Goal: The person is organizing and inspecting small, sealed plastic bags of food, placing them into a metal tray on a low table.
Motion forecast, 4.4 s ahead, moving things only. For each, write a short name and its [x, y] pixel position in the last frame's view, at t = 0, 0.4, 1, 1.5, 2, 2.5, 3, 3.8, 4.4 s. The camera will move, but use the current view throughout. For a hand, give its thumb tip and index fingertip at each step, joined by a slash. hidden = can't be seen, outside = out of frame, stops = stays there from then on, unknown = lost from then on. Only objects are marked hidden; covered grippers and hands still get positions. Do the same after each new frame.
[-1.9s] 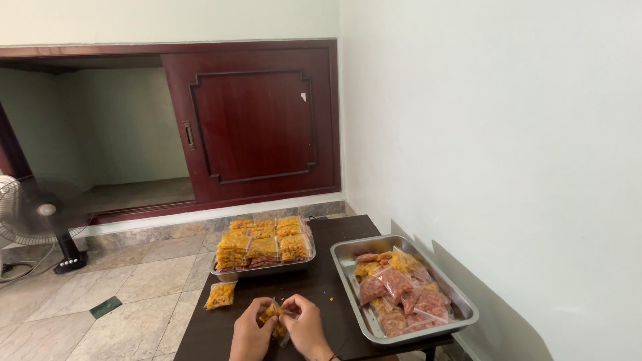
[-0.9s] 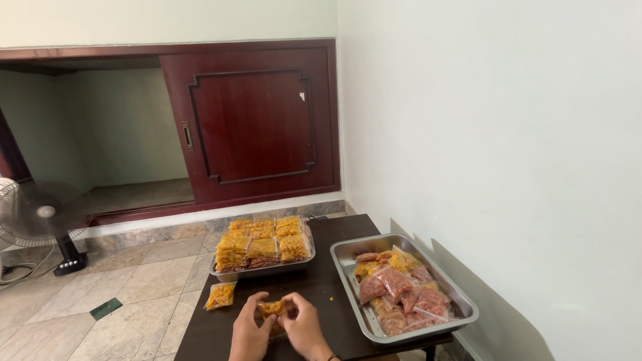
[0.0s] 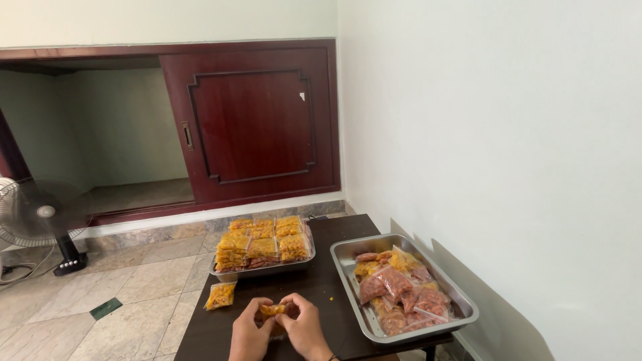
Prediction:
small clear bag of yellow snacks: [273, 314] [273, 315] [271, 316] [275, 321] [268, 315] [247, 302] [242, 307] [261, 298] [243, 292]
left hand: [272, 320]/[273, 306] [273, 318]/[274, 312] [272, 318]/[273, 312] [270, 316]/[267, 294] [265, 314]/[263, 302] [237, 303]/[228, 284] [259, 323]/[249, 314] [263, 315]/[257, 308] [264, 307]/[251, 305]
right hand: [277, 316]/[278, 309] [279, 315]/[276, 309] [277, 316]/[275, 310] [276, 312]/[280, 311] [274, 309]/[274, 311] [280, 299]/[282, 292] [283, 302]/[284, 294] [282, 306]/[283, 296] [280, 306]/[281, 296]

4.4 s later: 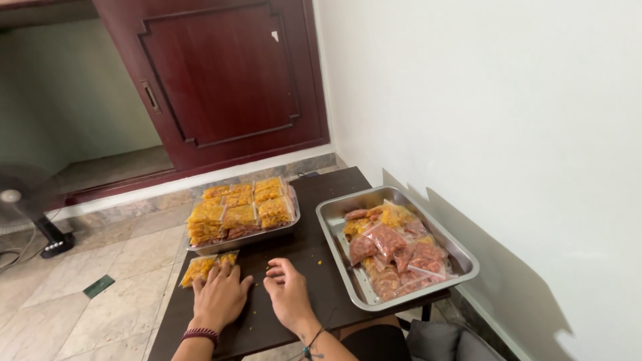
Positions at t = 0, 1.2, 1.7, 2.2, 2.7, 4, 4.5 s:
small clear bag of yellow snacks: [395, 215] [389, 207] [389, 180] [265, 257] [258, 286] stops
left hand: [251, 276]/[239, 274] [250, 281]/[245, 283] [249, 282]/[246, 281] [237, 278]/[245, 270] [245, 282]/[248, 284] [245, 285]/[246, 282] [249, 287]/[251, 287]
right hand: [266, 275]/[267, 264] [364, 211]/[370, 218] [388, 185]/[391, 175] [269, 256]/[272, 255] [257, 276]/[259, 277] [251, 288]/[252, 280] [253, 286]/[254, 282]

